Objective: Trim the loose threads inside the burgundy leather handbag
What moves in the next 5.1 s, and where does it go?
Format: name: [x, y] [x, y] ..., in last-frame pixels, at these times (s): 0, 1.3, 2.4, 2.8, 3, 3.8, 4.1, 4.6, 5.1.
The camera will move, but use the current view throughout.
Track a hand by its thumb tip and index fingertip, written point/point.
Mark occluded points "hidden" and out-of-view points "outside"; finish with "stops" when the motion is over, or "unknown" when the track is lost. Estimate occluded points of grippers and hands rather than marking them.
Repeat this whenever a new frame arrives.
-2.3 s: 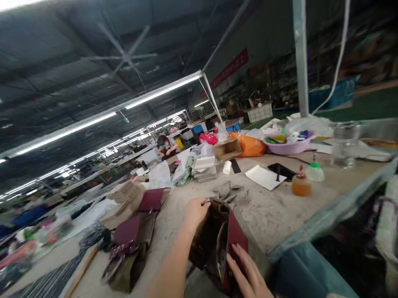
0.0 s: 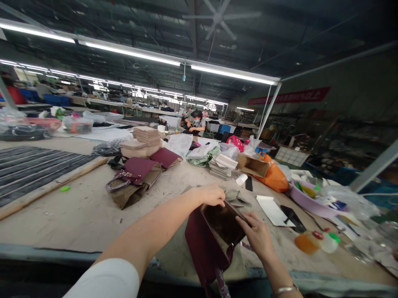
burgundy leather handbag: [213, 238] [214, 237] [213, 229] [213, 228] [213, 226] [215, 233] [214, 233] [215, 231] [212, 233]
left hand: [224, 207]/[221, 205] [226, 201]/[221, 200] [220, 197]/[215, 198] [218, 195]/[215, 198] [218, 198]/[218, 193] [216, 200]/[214, 199] [214, 196]/[211, 196] [212, 195]/[210, 196] [208, 206]/[209, 194]
right hand: [239, 217]/[235, 217] [237, 208]/[234, 214] [233, 204]/[233, 214] [228, 204]/[231, 211] [224, 200]/[227, 205] [230, 212]/[231, 220] [226, 212]/[230, 221] [220, 199]/[221, 204] [221, 199]/[221, 203]

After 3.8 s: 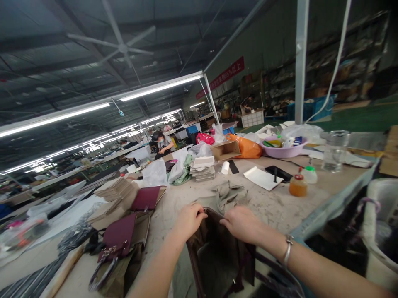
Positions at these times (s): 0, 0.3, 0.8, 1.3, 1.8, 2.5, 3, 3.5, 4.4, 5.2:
burgundy leather handbag: [220, 253] [219, 252] [220, 249] [218, 254] [216, 259] stops
left hand: [205, 215]/[203, 215] [202, 212]/[200, 214] [200, 212]/[199, 214] [202, 227]/[197, 213] [199, 221]/[198, 216] [198, 219]/[195, 213] [197, 218]/[196, 217] [196, 215]/[195, 219] [194, 220]/[191, 215] [189, 221]/[187, 220]
right hand: [221, 220]/[228, 225] [217, 223]/[227, 226] [206, 212]/[212, 216] [208, 212]/[212, 215] [205, 211]/[207, 212] [205, 209]/[207, 212] [206, 209]/[207, 212] [205, 210]/[208, 211] [199, 212]/[203, 213] [197, 214]/[201, 215]

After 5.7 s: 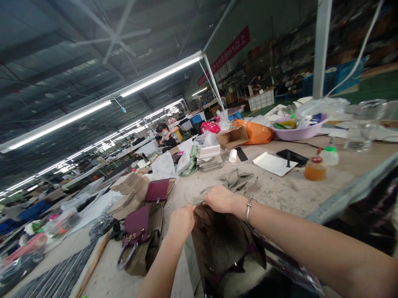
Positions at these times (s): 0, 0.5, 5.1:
burgundy leather handbag: [140, 233] [140, 233] [250, 274]
left hand: [194, 208]/[192, 210] [197, 206]/[194, 211] [188, 259]/[194, 278]
right hand: [204, 204]/[208, 203] [204, 205]/[209, 203] [296, 248]/[292, 215]

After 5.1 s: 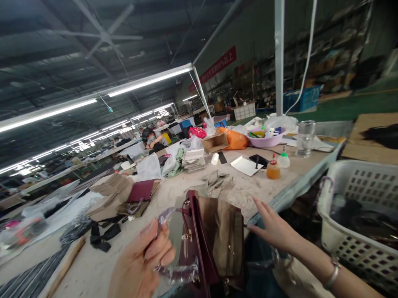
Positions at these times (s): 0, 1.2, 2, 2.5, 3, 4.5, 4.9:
burgundy leather handbag: [211, 244] [200, 227] [203, 235] [203, 233] [204, 232] [202, 232] [201, 229]
left hand: [161, 222]/[164, 234] [182, 223]/[181, 215] [181, 223]/[182, 215] [181, 223]/[182, 214] [181, 223]/[183, 214] [178, 218]/[179, 222] [186, 205]/[185, 211]

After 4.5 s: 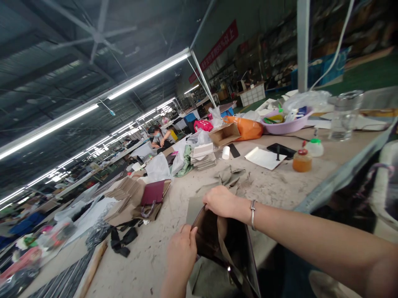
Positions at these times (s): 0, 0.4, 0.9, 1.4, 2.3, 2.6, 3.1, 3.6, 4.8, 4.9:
burgundy leather handbag: [224, 247] [222, 242] [222, 238] [221, 236] [224, 232] [224, 232] [218, 239] [219, 243] [215, 226] [215, 226]
left hand: [194, 229]/[194, 232] [200, 213]/[201, 219] [200, 212]/[200, 220] [207, 199]/[209, 201] [210, 193]/[211, 199] [209, 193]/[209, 197] unknown
right hand: [206, 206]/[210, 206] [210, 202]/[210, 200] [212, 195]/[214, 194] [213, 193]/[213, 193] [265, 251]/[249, 228] [243, 274]/[234, 242] [245, 285]/[237, 239] [246, 208]/[228, 191] [227, 195]/[233, 200] [227, 194]/[234, 200]

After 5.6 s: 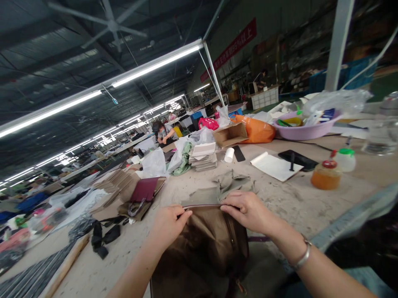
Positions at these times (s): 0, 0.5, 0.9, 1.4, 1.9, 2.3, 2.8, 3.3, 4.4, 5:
burgundy leather handbag: [203, 252] [204, 252] [208, 258] [214, 261] [220, 257] [225, 256] [224, 257] [225, 258] [225, 259] [240, 255]
left hand: [190, 211]/[182, 225] [191, 210]/[184, 224] [201, 214]/[196, 226] [205, 214]/[202, 225] [203, 216]/[202, 219] [203, 211]/[200, 218] [205, 213]/[201, 221] [205, 212]/[201, 221] [207, 218]/[203, 209] [211, 223]/[206, 212]
right hand: [222, 207]/[223, 212] [217, 208]/[218, 211] [217, 212]/[223, 214] [216, 213]/[221, 214] [223, 208]/[229, 215] [225, 208]/[231, 215] [219, 213]/[219, 208] [221, 210]/[226, 215] [220, 204]/[224, 212] [227, 202]/[227, 206]

